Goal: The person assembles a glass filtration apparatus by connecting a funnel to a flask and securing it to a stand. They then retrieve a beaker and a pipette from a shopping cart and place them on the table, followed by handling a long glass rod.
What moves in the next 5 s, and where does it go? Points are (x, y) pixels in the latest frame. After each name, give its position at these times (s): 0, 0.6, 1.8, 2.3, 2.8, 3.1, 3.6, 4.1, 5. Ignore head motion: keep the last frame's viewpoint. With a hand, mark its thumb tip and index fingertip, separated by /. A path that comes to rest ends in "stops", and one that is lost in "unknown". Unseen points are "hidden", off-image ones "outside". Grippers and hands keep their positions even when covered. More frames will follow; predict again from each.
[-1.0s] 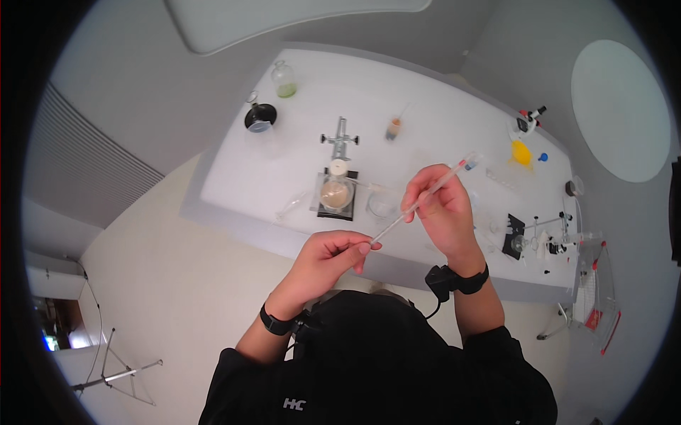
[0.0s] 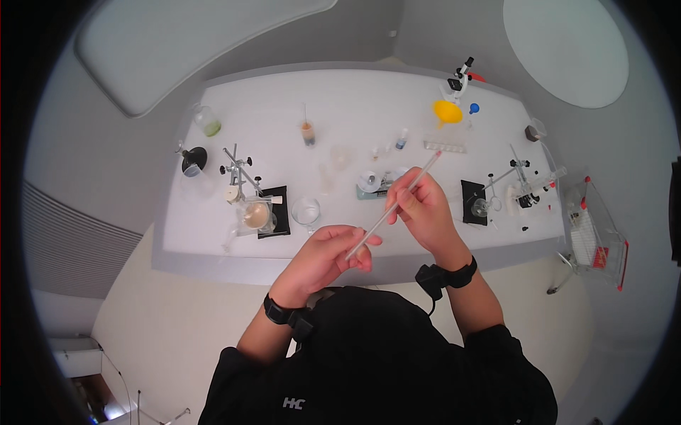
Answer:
long glass rod with red tip: (394, 206) (395, 189) (414, 191) (405, 190) (353, 190) (197, 174) (210, 228) (174, 187) (207, 170)
left hand: (356, 229)/(376, 242) (341, 224)/(341, 246) (370, 219)/(370, 231) (365, 220)/(366, 231) (309, 226)/(313, 236) (193, 219)/(203, 218) (208, 248)/(212, 249) (187, 191)/(188, 190) (198, 191)/(198, 191)
right hand: (400, 190)/(400, 191) (407, 173)/(396, 182) (414, 185)/(409, 189) (394, 191)/(393, 191) (316, 216)/(323, 199) (267, 201)/(272, 159) (301, 221)/(308, 205) (302, 237)/(309, 223) (296, 237)/(303, 223)

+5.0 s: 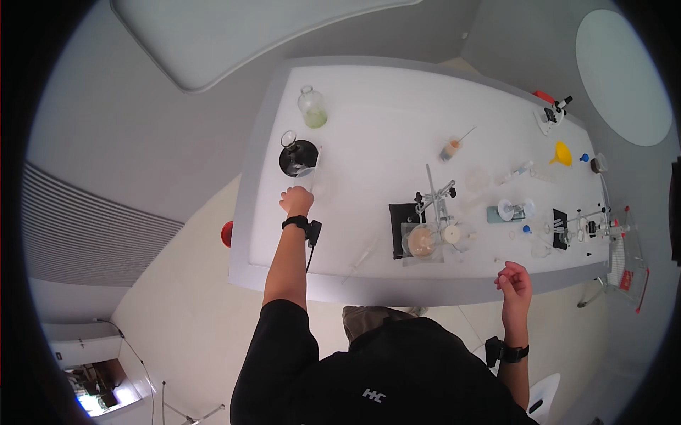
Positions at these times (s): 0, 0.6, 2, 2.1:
left hand: (305, 195)/(300, 194) (302, 212)/(298, 212) (576, 293)/(574, 292) (580, 291)/(579, 290)
right hand: (502, 277)/(506, 264) (527, 288)/(527, 280) (525, 374)/(522, 376) (529, 373)/(526, 374)

